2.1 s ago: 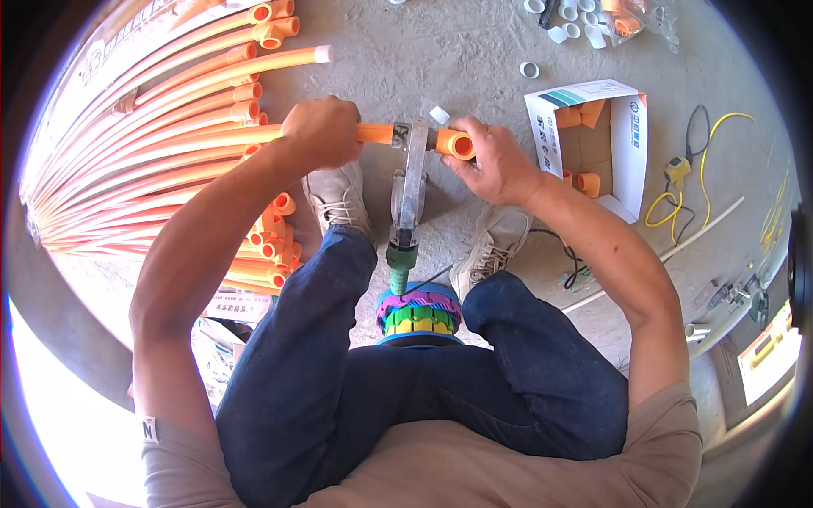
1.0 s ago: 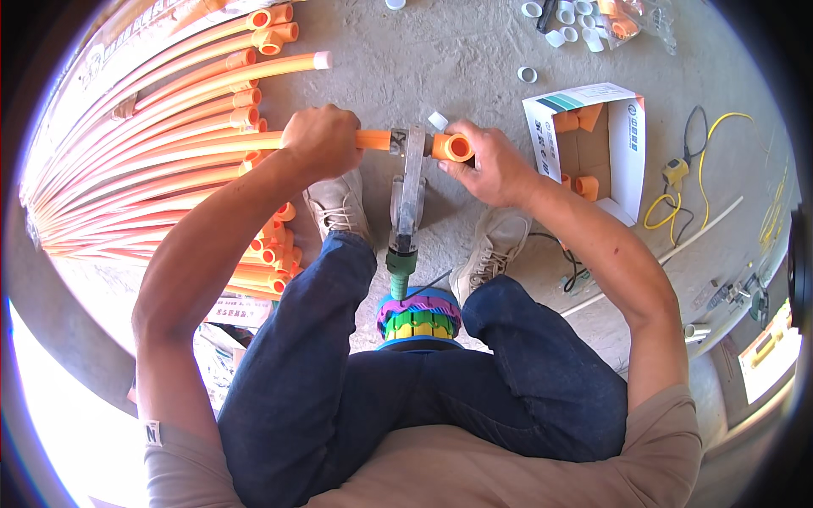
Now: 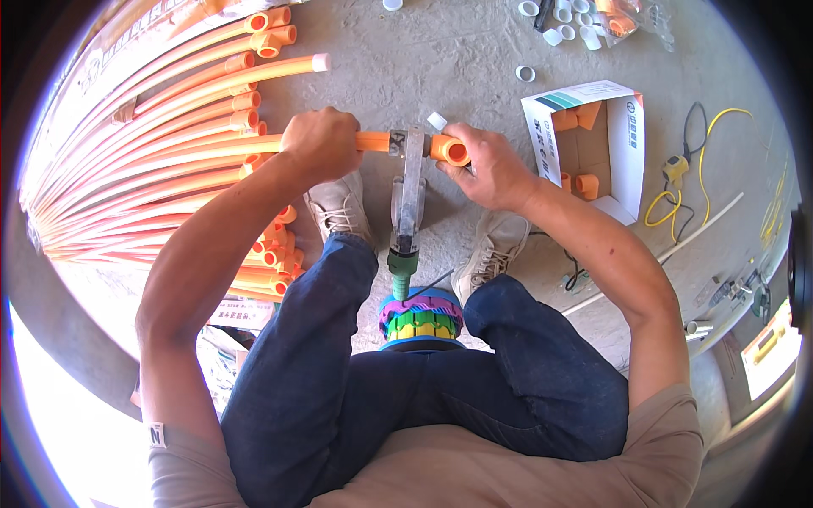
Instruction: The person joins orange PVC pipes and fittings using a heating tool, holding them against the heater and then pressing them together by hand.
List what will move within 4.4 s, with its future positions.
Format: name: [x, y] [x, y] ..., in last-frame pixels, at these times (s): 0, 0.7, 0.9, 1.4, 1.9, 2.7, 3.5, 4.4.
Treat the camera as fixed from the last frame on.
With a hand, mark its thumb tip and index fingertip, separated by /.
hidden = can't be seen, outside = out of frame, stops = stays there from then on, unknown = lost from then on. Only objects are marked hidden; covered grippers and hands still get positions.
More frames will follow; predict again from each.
left hand: [353, 145]/[344, 138] [353, 144]/[344, 140] [353, 144]/[344, 139] [353, 144]/[345, 139] [353, 143]/[344, 139] [366, 159]/[345, 146] [358, 149]/[345, 142] [373, 157]/[344, 142]

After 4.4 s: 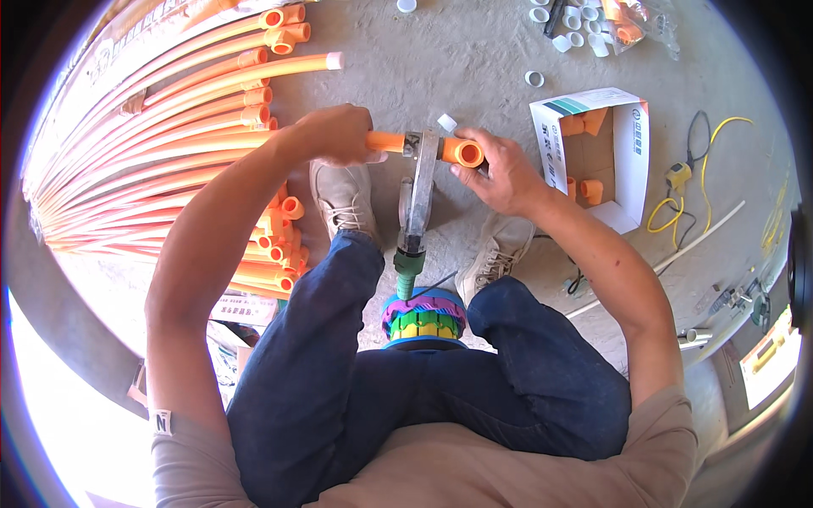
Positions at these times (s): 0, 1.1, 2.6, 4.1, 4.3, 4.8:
left hand: [382, 157]/[354, 142] [366, 148]/[359, 141] [385, 156]/[357, 143] [387, 154]/[362, 140] [386, 155]/[362, 141] [372, 154]/[361, 145]

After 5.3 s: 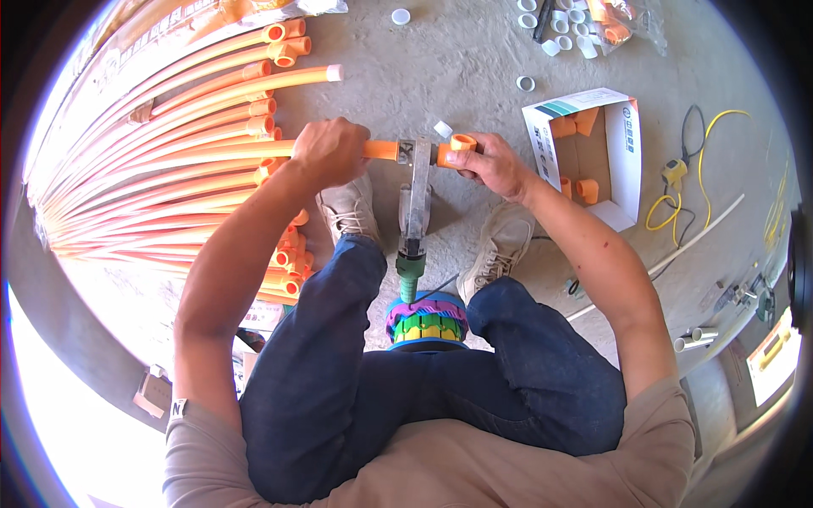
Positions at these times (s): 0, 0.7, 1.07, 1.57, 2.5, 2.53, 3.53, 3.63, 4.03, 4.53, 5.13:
long orange pipe: [234, 151] [233, 148] [231, 147] [205, 173] [182, 200] [184, 197] [214, 199] [214, 199] [216, 197] [218, 220] [221, 228]
orange elbow fitting: [456, 151] [459, 155] [463, 152] [465, 153] [475, 157] [476, 156] [481, 218] [481, 218] [481, 224] [469, 268] [471, 275]
left hand: [363, 148]/[352, 140] [354, 146]/[345, 141] [353, 147]/[344, 140] [320, 173]/[312, 167] [320, 181]/[299, 184] [319, 181]/[302, 181] [351, 197]/[341, 191] [351, 198]/[342, 190] [357, 195]/[337, 193] [352, 232]/[345, 225] [356, 240]/[347, 236]
right hand: [449, 152]/[458, 164] [450, 165]/[457, 145] [457, 156]/[454, 163] [457, 169]/[460, 150] [476, 140]/[470, 160] [477, 141]/[471, 160] [468, 243]/[459, 192] [465, 245]/[457, 194] [455, 255]/[457, 200] [437, 286]/[456, 226] [435, 295]/[446, 234]

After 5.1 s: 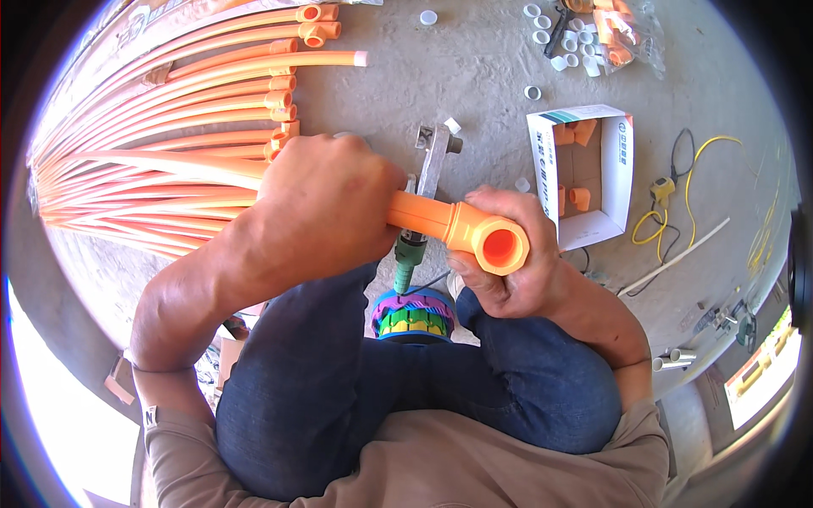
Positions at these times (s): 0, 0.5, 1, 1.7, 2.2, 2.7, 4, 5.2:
long orange pipe: [241, 174] [241, 173] [246, 161] [254, 128] stops
orange elbow fitting: [488, 239] [493, 235] [492, 210] [522, 168] [526, 174] [523, 176] hidden [520, 179]
left hand: [374, 204]/[367, 199] [378, 204]/[369, 199] [384, 190]/[375, 186] [378, 143]/[365, 134] [373, 145]/[362, 139] [374, 144]/[362, 139] [385, 140]/[361, 140] [399, 137]/[367, 138]
right hand: [449, 260]/[469, 196] [451, 256]/[477, 195] [457, 234]/[481, 184] [535, 171]/[511, 162] [532, 177]/[514, 170] [529, 178]/[512, 177] unknown

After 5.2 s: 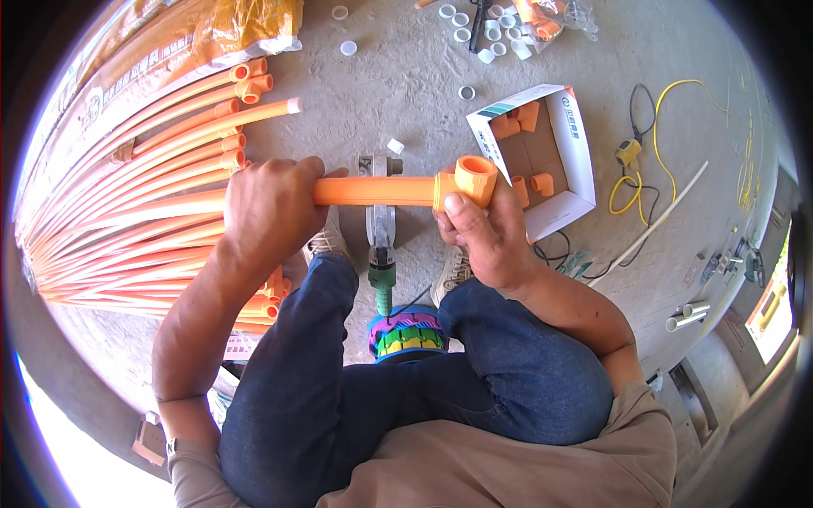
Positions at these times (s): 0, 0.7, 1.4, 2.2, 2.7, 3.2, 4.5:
long orange pipe: [206, 202] [210, 200] [136, 282] [144, 263] [152, 260] hidden hidden
orange elbow fitting: [466, 183] [482, 195] [273, 233] [273, 242] stops
long orange pipe: [187, 137] [187, 137] [187, 137] [187, 137] [187, 137] [167, 149] [178, 188]
white pipe end cap: [295, 105] [295, 105] [295, 105] [295, 105] [295, 105] [285, 108] [391, 98]
left hand: [334, 175]/[306, 183] [333, 198]/[322, 201] [195, 253]/[197, 247] [193, 244]/[190, 240] [195, 246]/[193, 235] [249, 131]/[254, 99] [295, 177]/[284, 173]
right hand: [448, 195]/[442, 179] [464, 222]/[456, 185] [458, 229]/[445, 188] [453, 228]/[441, 192] [466, 212]/[460, 179] [538, 158]/[545, 153] [539, 192]/[541, 173]

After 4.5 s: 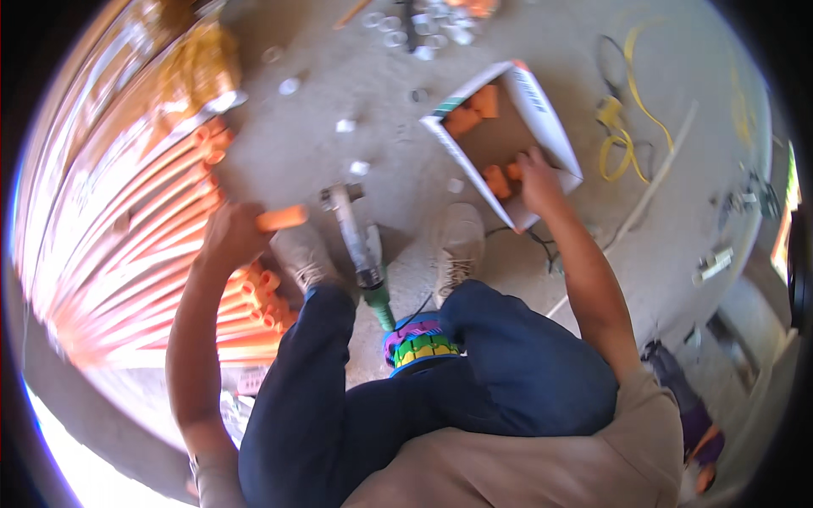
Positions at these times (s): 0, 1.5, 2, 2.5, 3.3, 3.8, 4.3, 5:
long orange pipe: [178, 248] [204, 235] [199, 243] [208, 239] stops
orange elbow fitting: [514, 170] [391, 178] [387, 187] stops
left hand: [273, 221]/[262, 219] [296, 205]/[292, 203] [305, 216]/[290, 213] [304, 214]/[287, 213] [297, 212]/[292, 211] stops
right hand: [524, 176]/[521, 156] [386, 193]/[383, 170] [383, 202]/[382, 179] stops

